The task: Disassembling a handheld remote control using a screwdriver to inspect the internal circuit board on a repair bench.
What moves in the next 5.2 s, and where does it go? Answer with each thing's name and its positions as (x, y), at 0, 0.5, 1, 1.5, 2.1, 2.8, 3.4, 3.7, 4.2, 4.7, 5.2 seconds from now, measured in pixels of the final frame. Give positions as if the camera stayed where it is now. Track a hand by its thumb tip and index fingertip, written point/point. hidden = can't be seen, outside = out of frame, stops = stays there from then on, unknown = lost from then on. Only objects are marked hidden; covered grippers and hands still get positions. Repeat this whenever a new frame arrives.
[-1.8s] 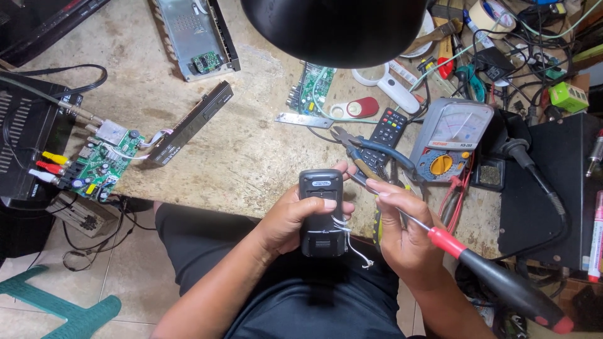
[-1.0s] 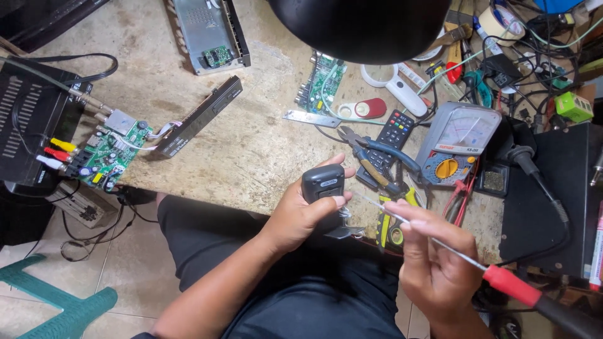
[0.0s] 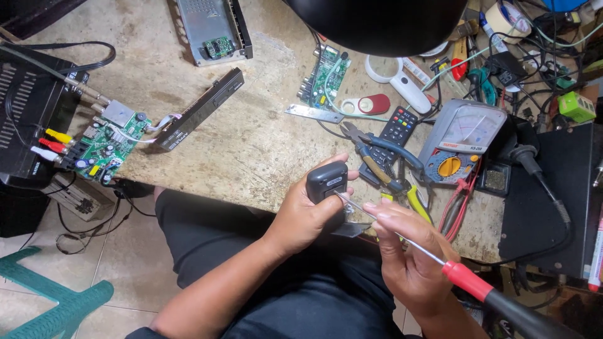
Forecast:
black handheld device with hinged flap and white wires: (330, 194) (330, 197) (325, 193) (307, 189) (322, 197) (329, 210) (322, 203) (313, 198) (306, 195) (302, 177) (314, 186)
screwdriver with red and black handle: (466, 281) (484, 261) (470, 257) (400, 237) (387, 207) (471, 227) (489, 203) (483, 124) (508, 123) (427, 131) (396, 133)
left hand: (346, 195)/(346, 156) (349, 196)/(346, 159) (340, 195)/(336, 156) (327, 187)/(320, 153) (343, 188)/(340, 163) (338, 185)/(336, 164) (332, 183)/(330, 159) (313, 178)/(317, 157) (313, 169)/(311, 151) (295, 148)/(309, 140) (313, 163)/(327, 140)
right hand: (379, 229)/(375, 217) (375, 218)/(373, 199) (361, 215)/(360, 206) (360, 216)/(355, 200) (363, 205)/(355, 184) (418, 212)/(410, 197) (441, 200)/(416, 193) (463, 188)/(435, 172) (487, 183)/(479, 159) (423, 183)/(425, 163) (372, 208)/(360, 188)

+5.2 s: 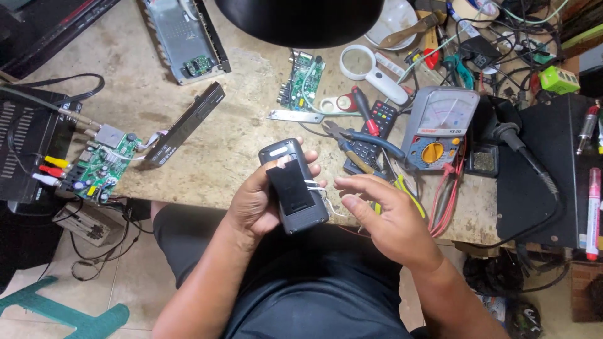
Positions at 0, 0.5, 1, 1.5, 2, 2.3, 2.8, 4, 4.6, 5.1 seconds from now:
black handheld device with hinged flap and white wires: (293, 186) (283, 188) (274, 196) (285, 209) (290, 217) (292, 211) (287, 198) (290, 255) (284, 263) (268, 172)
left hand: (288, 163)/(303, 140) (282, 169)/(288, 140) (269, 183)/(277, 153) (271, 177)/(301, 167) (270, 167)/(314, 173) (268, 160)/(312, 186) (277, 192)/(283, 172) (299, 283)/(301, 229) (305, 289)/(314, 252) (217, 176)/(260, 158)
right hand: (347, 199)/(335, 182) (316, 201)/(312, 186) (312, 228)/(303, 217) (306, 222)/(301, 217) (301, 230)/(303, 225) (297, 243)/(301, 222) (307, 233)/(314, 203) (315, 274)/(309, 267) (314, 296)/(306, 275) (278, 207)/(285, 184)

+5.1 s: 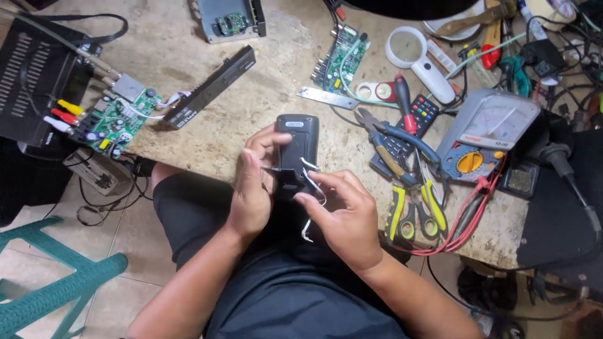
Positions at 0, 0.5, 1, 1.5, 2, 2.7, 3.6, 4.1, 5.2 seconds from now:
black handheld device with hinged flap and white wires: (296, 156) (289, 159) (279, 173) (279, 178) (289, 182) (287, 183) (295, 176) (300, 179) (300, 174)
screwdriver with red and black handle: (409, 123) (409, 123) (411, 115) (390, 128) (341, 159) (322, 163) (353, 149) (350, 152) (394, 142)
left hand: (243, 152)/(289, 140) (293, 175)/(279, 152) (288, 165)/(284, 148) (293, 169)/(282, 168) (298, 161)/(325, 163) (297, 161)/(318, 170) (332, 187)/(306, 167) (316, 191)/(319, 163) (308, 185)/(300, 166)
right hand: (300, 195)/(310, 172) (375, 159)/(374, 145) (410, 114)/(412, 81) unknown

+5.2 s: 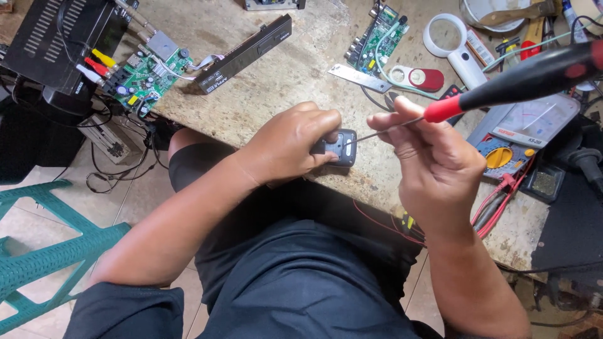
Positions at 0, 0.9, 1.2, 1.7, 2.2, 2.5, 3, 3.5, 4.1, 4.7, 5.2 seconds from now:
black handheld device with hinged flap and white wires: (325, 149) (320, 146) (315, 141) (313, 144) (310, 141) (311, 141) (313, 141) (315, 141) (316, 140) (312, 143) (311, 146)
screwdriver with red and black handle: (443, 110) (329, 63) (334, 61) stops
left hand: (332, 162)/(327, 140) (331, 147)/(337, 115) (326, 149)/(337, 109) (317, 158)/(305, 127) (304, 160)/(296, 157) (300, 155)/(294, 154) (299, 150)/(294, 154) (303, 153)/(298, 152) (299, 148)/(298, 152) (301, 157)/(295, 157) (298, 151)/(295, 137)
right hand: (395, 130)/(398, 102) (349, 96)/(348, 81) (327, 172)/(324, 150) (331, 150)/(325, 146) (326, 146)/(321, 143) (327, 146)/(322, 133) (333, 143)/(321, 134) (330, 146)/(325, 140) (327, 150)/(326, 144) (328, 153)/(327, 155) (329, 156)/(323, 152)

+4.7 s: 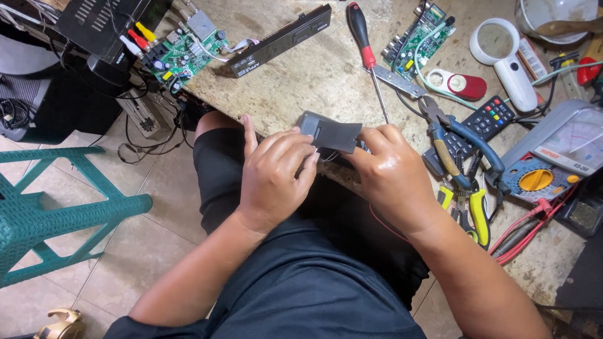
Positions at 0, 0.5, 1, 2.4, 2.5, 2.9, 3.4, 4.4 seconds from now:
black handheld device with hinged flap and white wires: (333, 138) (331, 142) (331, 140) (336, 139) (336, 138) (338, 143) (332, 136) (318, 130)
left hand: (320, 152)/(314, 151) (318, 145)/(316, 130) (319, 159)/(313, 159) (319, 158)/(322, 121) (326, 155)/(327, 116) (320, 141)/(318, 109) (336, 166)/(337, 149) (307, 145)/(316, 122)
right hand: (348, 150)/(347, 153) (349, 154)/(343, 150) (348, 150)/(345, 150) (351, 156)/(350, 154) (358, 159)/(352, 156) (346, 182)/(341, 143) (342, 176)/(346, 143) (338, 165)/(338, 131)

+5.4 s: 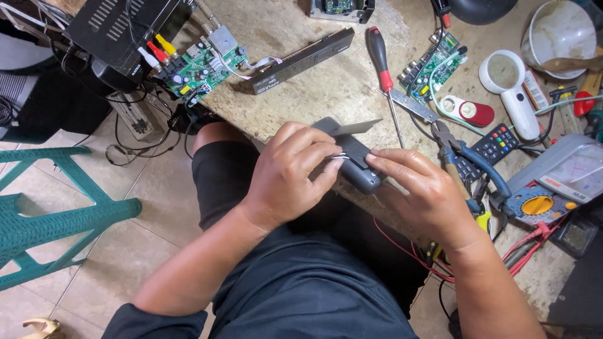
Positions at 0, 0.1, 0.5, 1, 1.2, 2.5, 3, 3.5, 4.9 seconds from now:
black handheld device with hinged flap and white wires: (347, 156) (348, 157) (351, 158) (348, 155) (347, 156) (332, 161) (322, 159) (315, 155) (329, 166)
left hand: (339, 155)/(339, 150) (341, 156)/(339, 154) (336, 150)/(329, 155) (334, 149)/(330, 154) (334, 152)/(331, 159) (317, 170)/(341, 152) (313, 168)/(322, 146) (310, 169)/(312, 146) (324, 177)/(318, 147)
right hand: (376, 185)/(369, 161) (376, 185)/(369, 162) (374, 185)/(370, 161) (380, 179)/(370, 165) (383, 178)/(366, 165) (351, 197)/(355, 176) (335, 189)/(348, 166) (331, 166)/(330, 150) (345, 176)/(343, 164)

